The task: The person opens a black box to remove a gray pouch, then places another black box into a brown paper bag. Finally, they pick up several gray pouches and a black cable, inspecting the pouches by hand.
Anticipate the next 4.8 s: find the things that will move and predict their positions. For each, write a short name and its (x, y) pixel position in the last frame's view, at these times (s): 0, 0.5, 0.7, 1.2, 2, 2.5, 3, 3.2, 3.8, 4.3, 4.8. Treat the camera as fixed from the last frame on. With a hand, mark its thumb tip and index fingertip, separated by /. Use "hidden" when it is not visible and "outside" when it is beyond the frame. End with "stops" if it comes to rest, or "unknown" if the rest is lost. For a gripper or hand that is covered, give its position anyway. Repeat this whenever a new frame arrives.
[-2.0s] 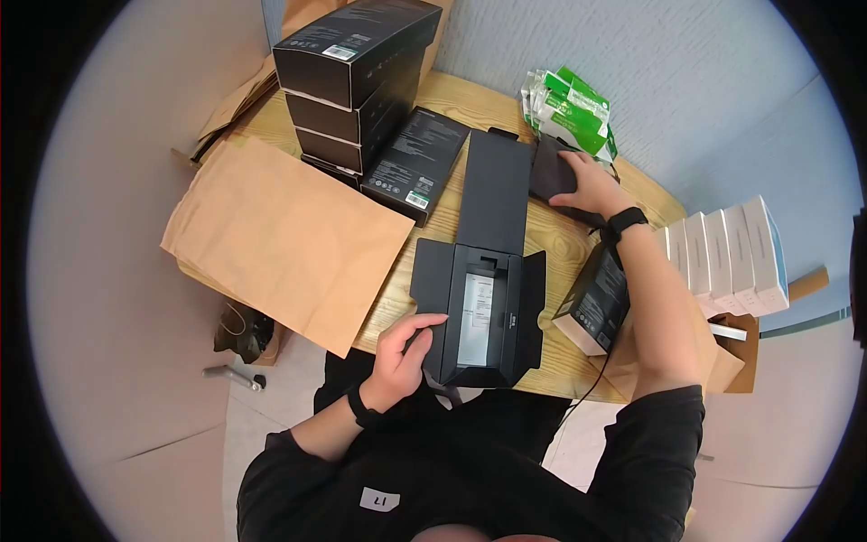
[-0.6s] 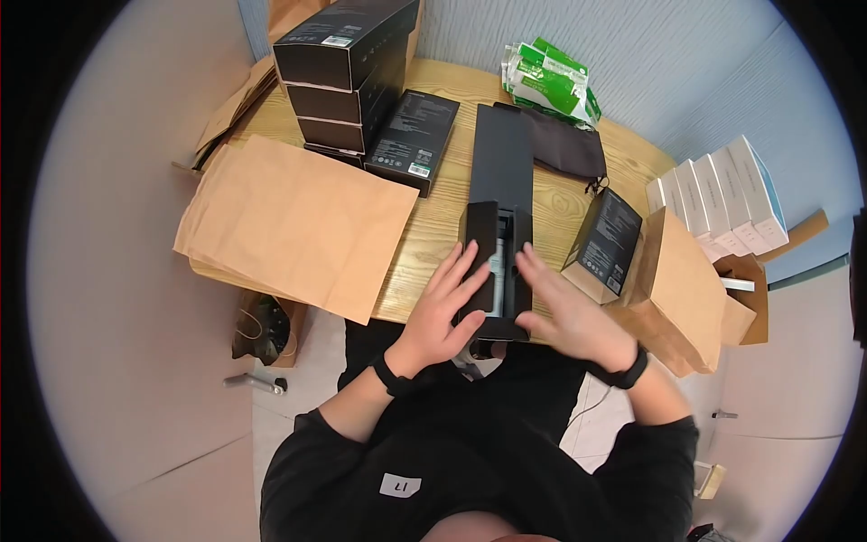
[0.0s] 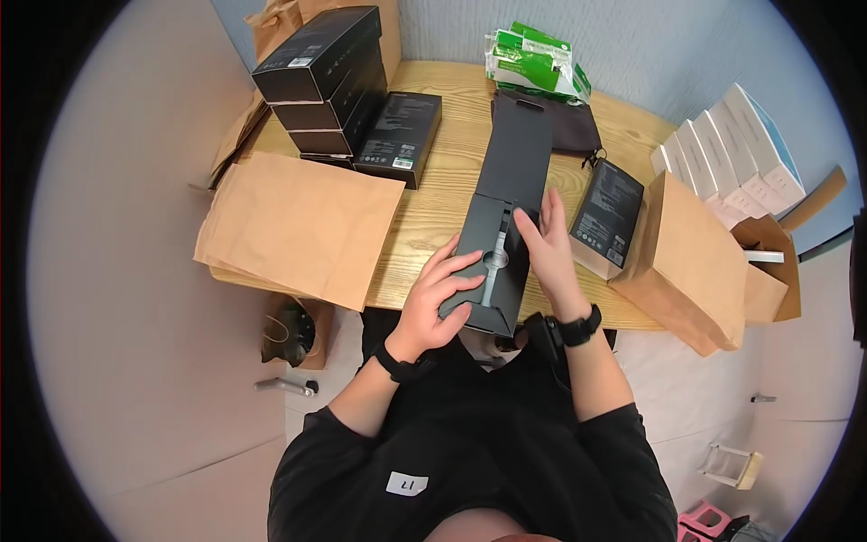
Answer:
black flip-lid box: (494, 251) (493, 253) (494, 255) (497, 252) (498, 250) (479, 243) (501, 277) (502, 276) (476, 277) (470, 279) (462, 279)
black printed box sleeve: (606, 217) (606, 217) (606, 217) (606, 217) (605, 211) (584, 205) (572, 197) (573, 196) (563, 217) (558, 222) (549, 225)
left hand: (469, 306)/(481, 282) (488, 319)/(453, 250) (490, 329)/(449, 247) (493, 317)/(484, 261) (471, 294)/(465, 263) (444, 283)/(431, 247) (458, 299)/(438, 255) (467, 308)/(423, 244) (422, 286)/(420, 270) (409, 284)/(416, 268) (404, 284)/(410, 268)
right hand: (520, 214)/(552, 188) (512, 256)/(515, 222) (506, 305)/(497, 265) (512, 319)/(508, 284) (588, 255)/(593, 227) (571, 244)/(583, 215) (585, 246)/(583, 225) (584, 246)/(582, 225) (585, 210)/(614, 189) (576, 212)/(611, 189) (572, 221)/(603, 194)

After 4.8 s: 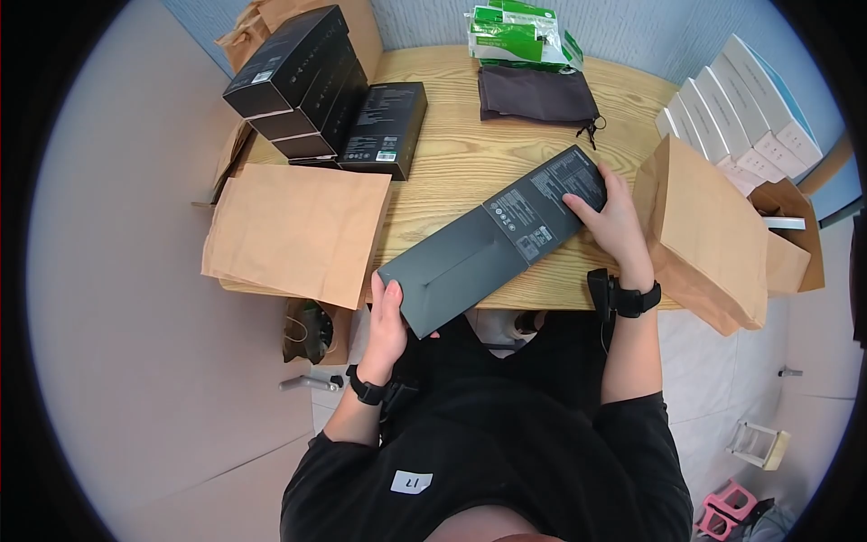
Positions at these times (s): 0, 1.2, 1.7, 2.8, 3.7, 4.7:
black printed box sleeve: (547, 203) (475, 189) (396, 100) (369, 107) stops
brown paper bag: (703, 236) (703, 236) (703, 236) (703, 236) (698, 235) (570, 200)
left hand: (392, 280)/(401, 262) (452, 260)/(413, 220) (454, 254)/(451, 242) (455, 258)/(453, 256) (467, 257)/(464, 254) (486, 208)/(482, 204)
right hand: (569, 197)/(602, 165) (487, 239)/(517, 182) (410, 96)/(437, 87) (384, 106)/(408, 85) (761, 291)/(762, 279) (671, 242)/(664, 224)

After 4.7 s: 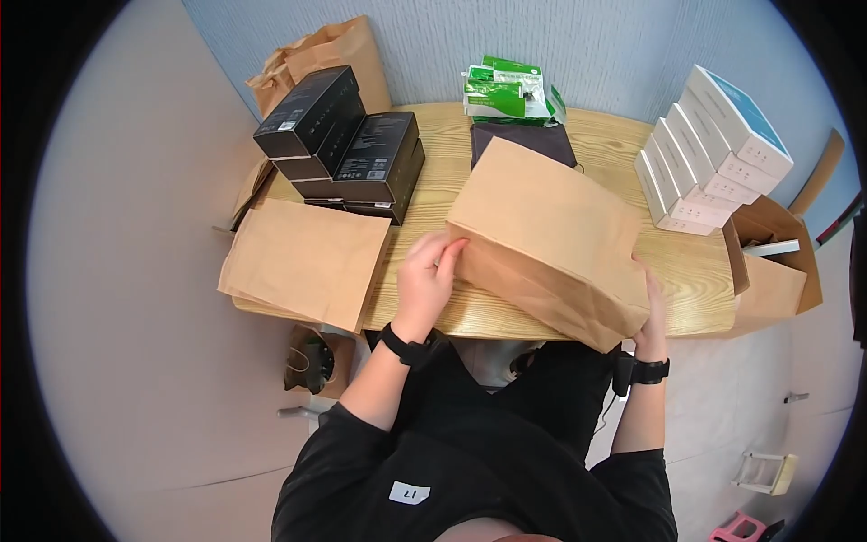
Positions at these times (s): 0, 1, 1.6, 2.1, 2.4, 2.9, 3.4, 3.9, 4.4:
brown paper bag: (549, 241) (561, 234) (538, 229) (518, 242) (512, 239) (512, 233) (537, 264) (549, 267) (532, 255)
black printed box sleeve: hidden hidden hidden hidden (624, 275) (666, 270) stops
left hand: (464, 245)/(462, 242) (495, 201)/(496, 185) (452, 200)/(451, 187) (422, 234)/(428, 229) (415, 247)/(421, 247) (416, 271)/(410, 281) (440, 296)/(414, 267) (476, 299)/(462, 291) (457, 292)/(459, 267)
right hand: (641, 272)/(636, 257) (620, 292)/(618, 276) (600, 305)/(610, 272) (586, 302)/(608, 254) (611, 313)/(639, 262) (671, 313)/(701, 291) (597, 313)/(619, 284) (556, 338)/(577, 307) (566, 341)/(558, 317)

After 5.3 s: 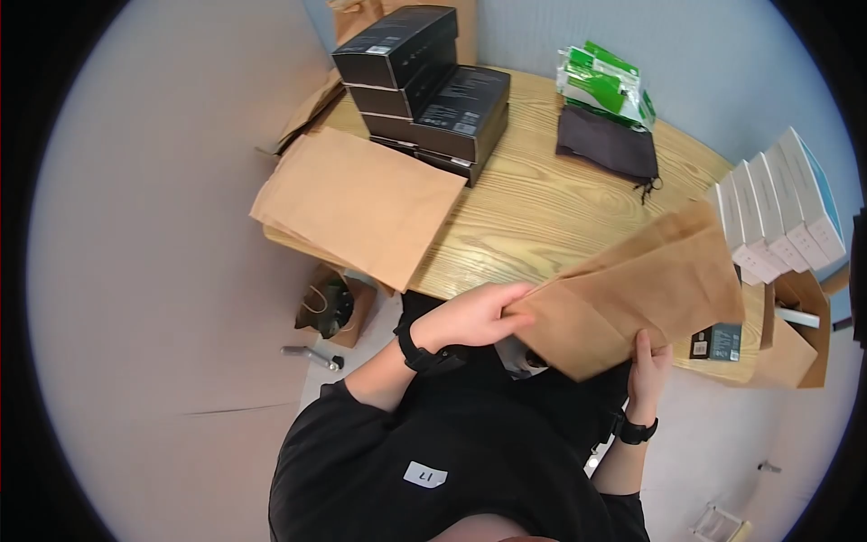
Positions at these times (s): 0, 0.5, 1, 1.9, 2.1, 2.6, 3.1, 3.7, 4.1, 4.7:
brown paper bag: (630, 294) (359, 173) (350, 203) (349, 197) (348, 198) (334, 202) (328, 197) stops
black printed box sleeve: (719, 333) (719, 333) (719, 333) (719, 333) (719, 333) (719, 333) (719, 333) (716, 307) (677, 291) (591, 225)
left hand: (535, 313)/(538, 292) (305, 230)/(310, 216) (325, 238)/(332, 263) (290, 171)/(289, 184) (286, 171)/(282, 189) (271, 177)/(269, 200) (261, 172)/(259, 182) (517, 285)/(517, 317) (619, 204)/(615, 219) (588, 185)/(583, 161)
right hand: (633, 332)/(644, 319) (624, 302)/(613, 292) (570, 296)/(570, 284) (398, 206)/(413, 190) (398, 201)/(428, 193) (392, 201)/(401, 185) (394, 200)/(410, 186) (718, 316)/(747, 307) (663, 321)/(709, 295) (616, 192)/(622, 193)

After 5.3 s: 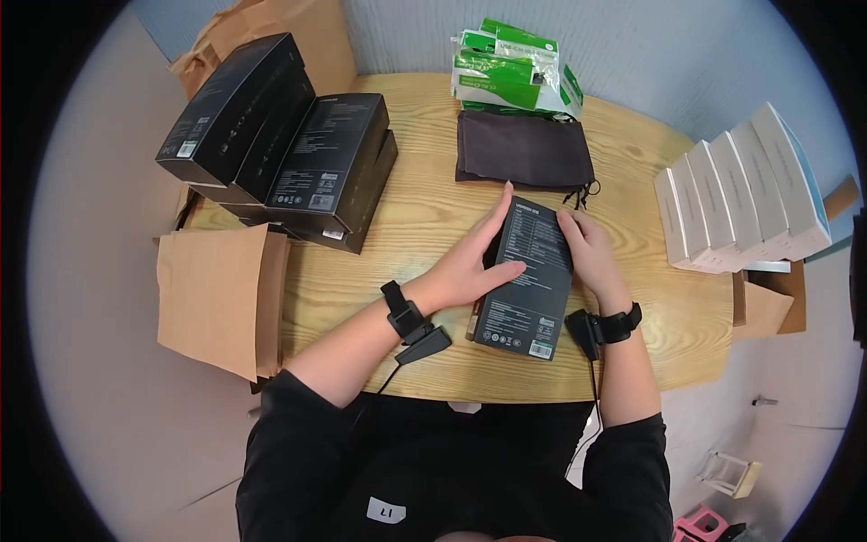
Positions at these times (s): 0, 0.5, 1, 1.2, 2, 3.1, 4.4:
black printed box sleeve: (526, 278) (512, 272) (561, 223) (560, 219) (564, 233) (537, 195) (501, 183)
black flip-lid box: hidden hidden hidden hidden hidden (628, 187) (569, 250)
left hand: (520, 268)/(509, 189) (494, 239)/(476, 173) (522, 267)/(517, 198) (516, 259)/(515, 202) (523, 265)/(521, 216) (460, 203)/(481, 215) (487, 223)/(499, 289)
right hand: (562, 214)/(558, 219) (558, 218)/(544, 216) (616, 193)/(598, 190) (617, 191)/(606, 183) (639, 191)/(621, 188) (669, 200)/(641, 192) (613, 194)/(590, 196)

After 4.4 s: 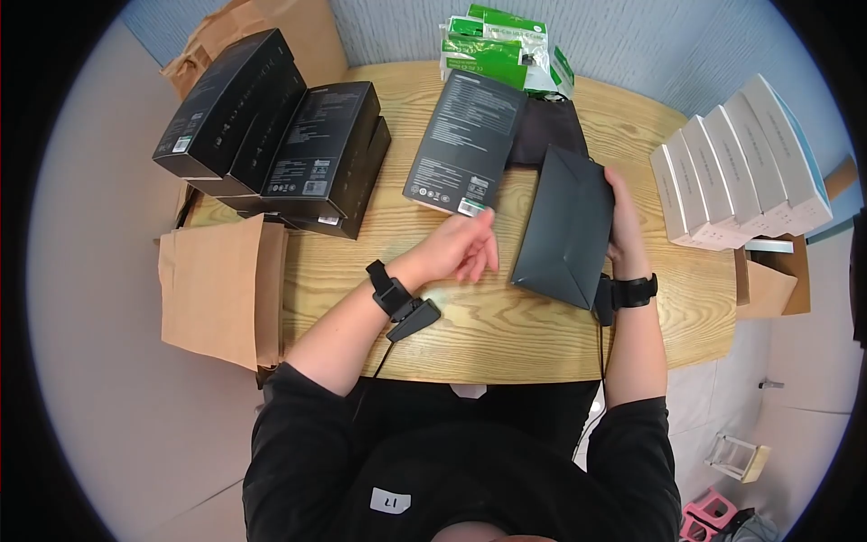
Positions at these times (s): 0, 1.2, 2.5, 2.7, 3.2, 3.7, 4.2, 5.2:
black flip-lid box: (565, 228) (561, 228) (565, 264) (565, 264) (565, 264) (566, 266) (576, 266) (590, 306)
left hand: (479, 200)/(495, 267) (528, 267)/(514, 202) (531, 300)/(538, 210) (532, 313)/(546, 220) (529, 307)/(547, 223) (545, 318)/(550, 231) (506, 266)/(549, 236) unknown
right hand: (606, 170)/(583, 173) (621, 176)/(597, 179) (601, 184)/(602, 207) (615, 175)/(620, 187) (595, 200)/(603, 208) (599, 201)/(604, 208) (621, 219)/(607, 202) (627, 298)/(624, 284)

